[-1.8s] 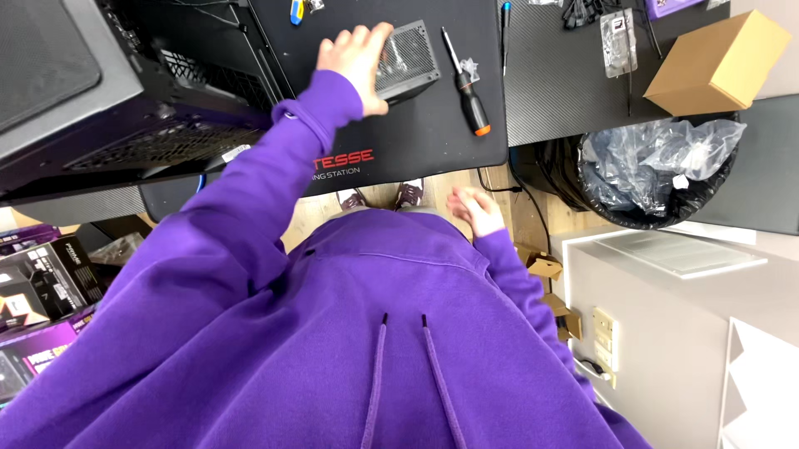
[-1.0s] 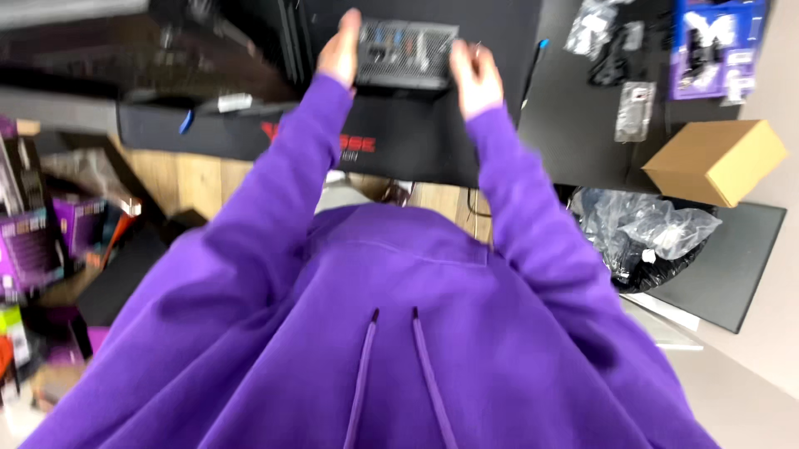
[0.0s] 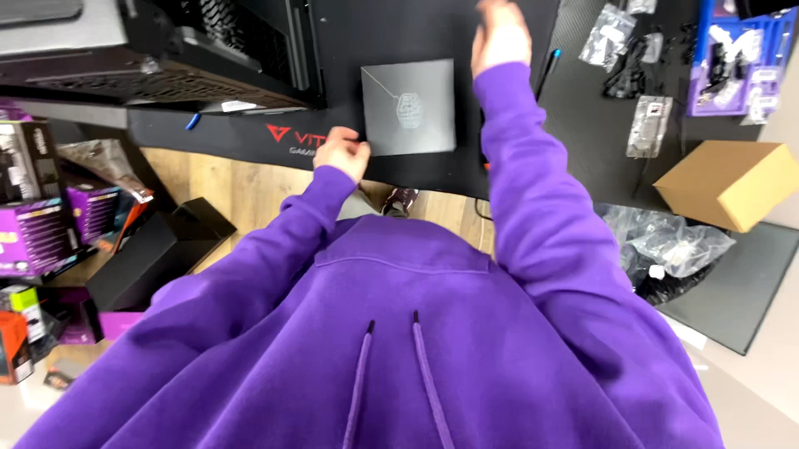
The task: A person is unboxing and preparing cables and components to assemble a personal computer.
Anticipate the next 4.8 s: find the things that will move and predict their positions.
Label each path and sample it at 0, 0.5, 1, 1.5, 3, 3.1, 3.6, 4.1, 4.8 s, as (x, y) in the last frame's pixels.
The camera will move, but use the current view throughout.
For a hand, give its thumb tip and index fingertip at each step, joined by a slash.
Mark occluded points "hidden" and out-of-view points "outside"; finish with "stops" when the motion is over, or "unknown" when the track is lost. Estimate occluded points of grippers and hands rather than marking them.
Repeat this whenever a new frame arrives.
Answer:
black power supply unit: (409, 107) (442, 75) (423, 96) stops
left hand: (362, 144)/(361, 149) (454, 169)/(455, 139) (212, 151)/(219, 150) (120, 0)/outside outside outside outside outside outside
right hand: (485, 25)/(481, 4) (415, 99)/(453, 46) (405, 165)/(409, 117) (301, 215)/(311, 207) outside outside outside outside (243, 144)/(227, 117)

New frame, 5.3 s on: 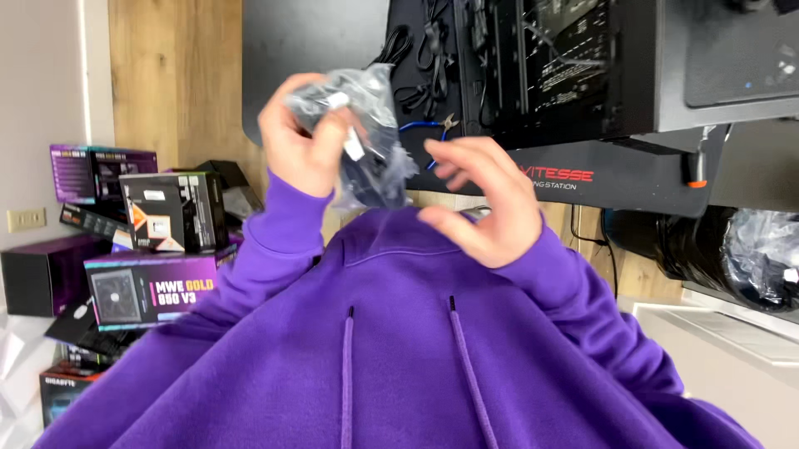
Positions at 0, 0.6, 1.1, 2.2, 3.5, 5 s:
clear plastic cable bag: (360, 137) (331, 126) (360, 149) (764, 350) outside hidden
black braided cable: (357, 135) (331, 119) (360, 143) (764, 378) outside outside
left hand: (341, 115)/(340, 95) (293, 81)/(305, 80) (309, 105)/(329, 102) (795, 348)/(789, 319) outside outside
right hand: (419, 212)/(431, 149) (441, 281)/(427, 285) (467, 205)/(454, 213) (768, 394)/(750, 395) outside outside

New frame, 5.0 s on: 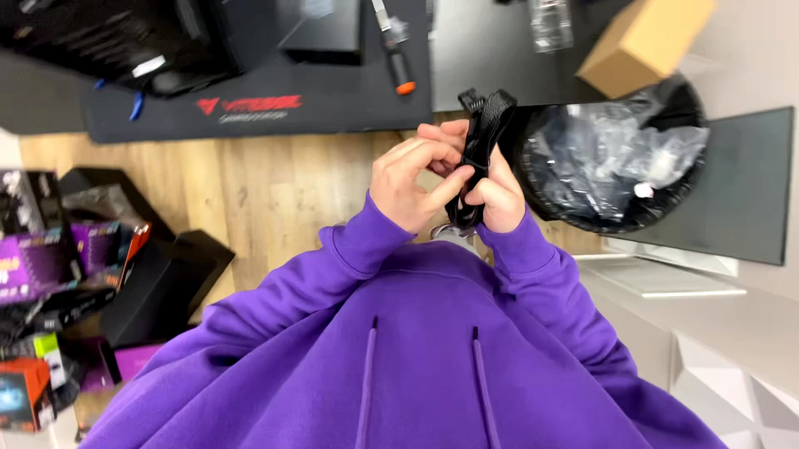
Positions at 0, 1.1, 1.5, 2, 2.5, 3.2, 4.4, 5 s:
black braided cable: (477, 160) (84, 117) (121, 100) (5, 91) (82, 96) (104, 39) (338, 110) (443, 310)
thin black twist tie: (476, 166) (156, 117) (174, 129) (114, 90) (139, 79) (165, 68) (368, 102) hidden
left hand: (472, 167)/(458, 160) (122, 140)/(141, 118) (161, 111)/(175, 126) (104, 84)/(112, 93) (111, 76)/(117, 83) (152, 73)/(157, 81) (350, 106)/(356, 107) (526, 199)/(521, 204)
right hand: (470, 199)/(450, 129) (177, 149)/(171, 140) (195, 71)/(203, 74) (98, 80)/(124, 83) (172, 107)/(174, 89) (173, 90)/(178, 58) (345, 157)/(361, 143) (412, 319)/(426, 314)

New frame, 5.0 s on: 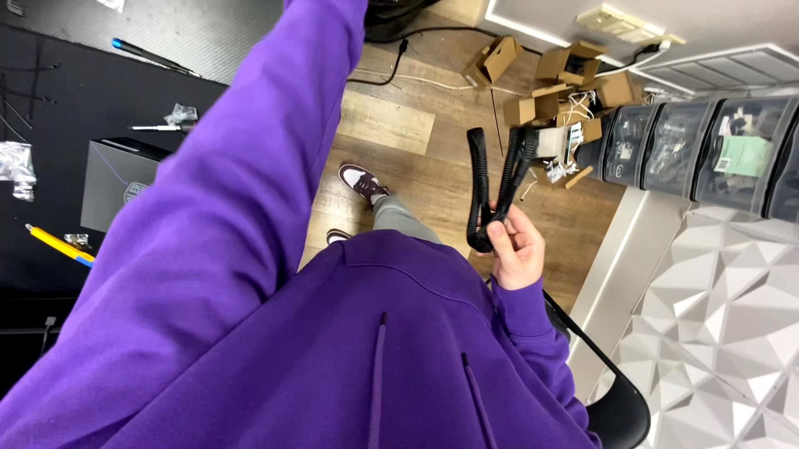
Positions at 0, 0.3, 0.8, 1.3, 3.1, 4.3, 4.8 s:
black braided cable: (497, 190) (396, 138) (109, 264) (176, 273) stops
left hand: (402, 38)/(406, 47) (336, 108)/(344, 93) (180, 270)/(169, 262) (218, 249)/(221, 256) outside outside (226, 447)/(224, 444)
right hand: (494, 222)/(494, 202) (418, 168)/(412, 148) (184, 211)/(178, 218) (207, 269)/(207, 262) (277, 316)/(280, 309) (232, 381)/(225, 384) (239, 383)/(235, 388)

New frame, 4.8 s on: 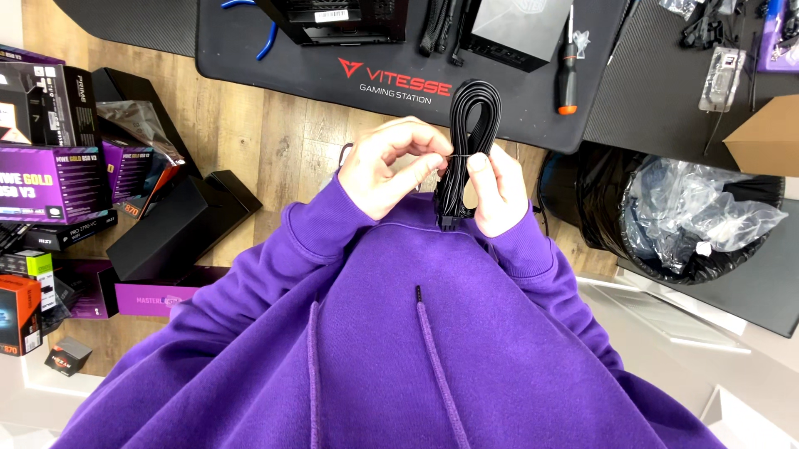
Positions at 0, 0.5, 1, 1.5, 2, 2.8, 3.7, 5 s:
black flat ribbon cable bundle: (466, 155) (463, 154) (463, 152) (461, 162) (427, 175) (455, 158) (452, 145) (421, 137)
thin black twist tie: (458, 155) (462, 163) (459, 158) (462, 150) (440, 171) (447, 166) hidden hidden
left hand: (445, 156)/(449, 154) (450, 161)/(456, 166) (440, 154)/(443, 170) (450, 169)/(451, 152) (434, 149)/(434, 152) (432, 157)/(434, 157) (437, 161)/(445, 156) (419, 124)/(422, 129)
right hand: (470, 155)/(450, 144) (474, 157)/(460, 146) (479, 155)/(458, 157) (472, 154)/(467, 168) (436, 206)/(474, 120) (486, 158)/(440, 195) (489, 140)/(450, 203) (409, 176)/(442, 108)

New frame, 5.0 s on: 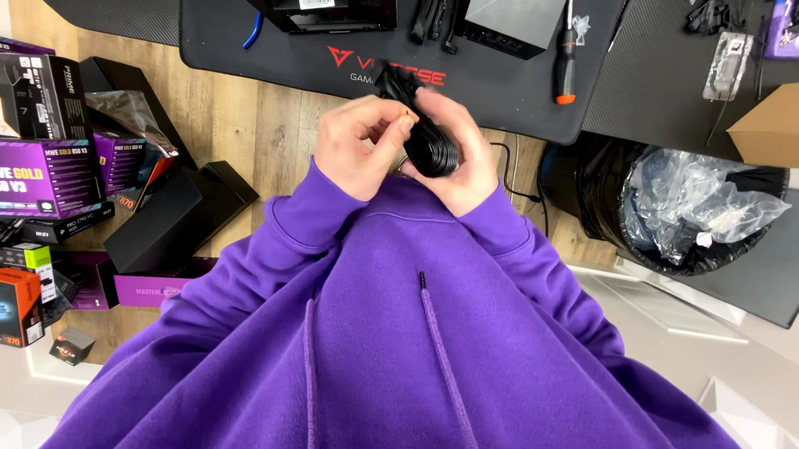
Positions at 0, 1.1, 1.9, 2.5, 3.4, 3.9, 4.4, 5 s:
black flat ribbon cable bundle: (418, 125) (395, 113) (289, 145) (289, 145) (245, 145) (469, 109) outside outside
thin black twist tie: hidden hidden (285, 180) (257, 179) (216, 177) (312, 132) hidden hidden
left hand: (406, 114)/(409, 120) (403, 105)/(410, 108) (286, 195)/(291, 197) (301, 212)/(305, 212) (227, 191)/(235, 192) (300, 157)/(304, 161) (385, 105)/(390, 108) (506, 82)/(506, 83)
right hand: (398, 168)/(432, 97) (404, 172)/(419, 94) (389, 170)/(379, 165) (301, 159)/(295, 140) (269, 170)/(271, 158) (453, 143)/(462, 129) outside (512, 67)/(518, 48)

